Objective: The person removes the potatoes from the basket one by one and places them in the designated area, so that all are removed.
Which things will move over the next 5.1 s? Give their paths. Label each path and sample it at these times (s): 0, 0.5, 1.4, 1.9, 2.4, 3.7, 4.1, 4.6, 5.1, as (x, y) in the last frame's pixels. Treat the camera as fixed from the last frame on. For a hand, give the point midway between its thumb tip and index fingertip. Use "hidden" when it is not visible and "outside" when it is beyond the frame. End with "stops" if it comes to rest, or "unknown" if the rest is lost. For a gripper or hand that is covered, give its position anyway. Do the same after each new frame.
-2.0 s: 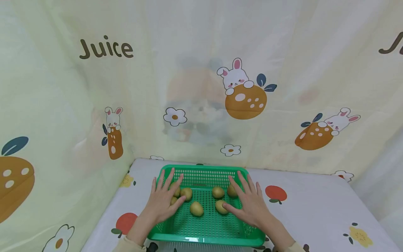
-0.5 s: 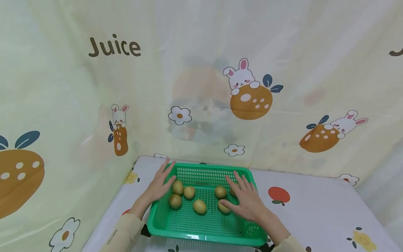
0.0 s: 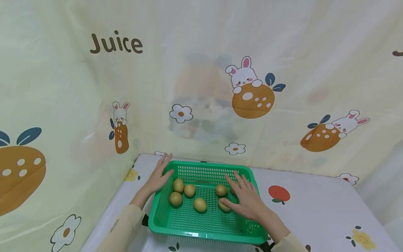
right hand: (229, 184) (228, 187) (227, 194) (230, 189) (228, 178) (220, 177) (222, 184) (222, 183) (226, 176)

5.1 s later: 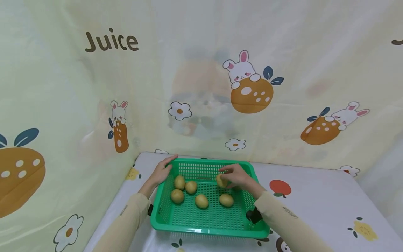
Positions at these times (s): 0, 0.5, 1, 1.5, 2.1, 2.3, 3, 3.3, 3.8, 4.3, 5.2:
yellow potato: (222, 180) (238, 170) (254, 166) (272, 176) (276, 189) (278, 192) stops
right hand: (226, 172) (242, 163) (260, 157) (276, 169) (282, 181) (282, 183) (280, 181) (272, 165) (243, 156) (217, 169) (203, 185)

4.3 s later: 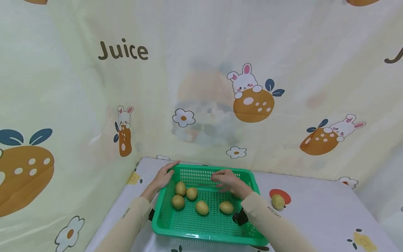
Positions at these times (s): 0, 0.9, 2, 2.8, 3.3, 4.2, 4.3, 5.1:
yellow potato: (202, 208) (202, 208) (203, 206) (204, 189) (215, 179) (247, 172) (250, 173) (283, 181)
right hand: (218, 175) (204, 191) (207, 197) (211, 181) (222, 172) (254, 165) (258, 166) (289, 174)

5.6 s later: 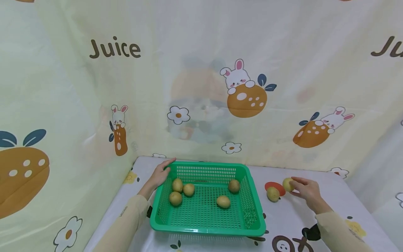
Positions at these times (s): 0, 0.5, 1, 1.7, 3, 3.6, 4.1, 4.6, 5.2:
yellow potato: (289, 184) (288, 194) stops
yellow potato: (189, 190) (189, 190) (189, 190) (189, 190) (189, 190) (189, 190) (190, 187) (200, 180) (216, 172)
right hand: (295, 178) (293, 188) (292, 187) (271, 162) (198, 173) (194, 182) (195, 180) (206, 175) (223, 167)

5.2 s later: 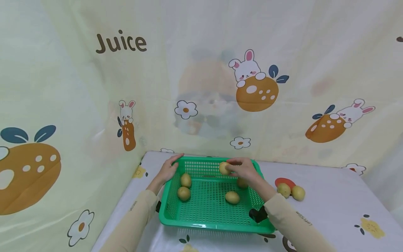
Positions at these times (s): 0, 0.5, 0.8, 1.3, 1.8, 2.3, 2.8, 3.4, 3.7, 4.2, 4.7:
yellow potato: (225, 168) (245, 165) (259, 164) (283, 170) (305, 183) (312, 192) (312, 196) stops
right hand: (232, 163) (252, 159) (265, 158) (289, 164) (311, 177) (318, 188) (317, 191) (317, 173) (296, 163) (249, 157) (213, 165)

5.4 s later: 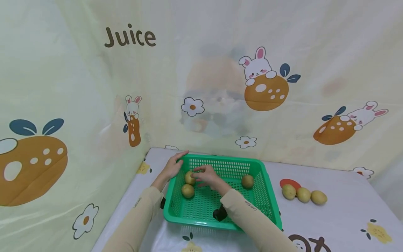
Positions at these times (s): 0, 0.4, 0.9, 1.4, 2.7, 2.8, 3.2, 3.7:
yellow potato: (190, 178) (190, 178) (190, 178) (194, 176) (247, 159) (255, 160) (275, 163) (311, 174)
right hand: (199, 172) (198, 174) (198, 174) (201, 171) (256, 155) (263, 157) (283, 159) (317, 170)

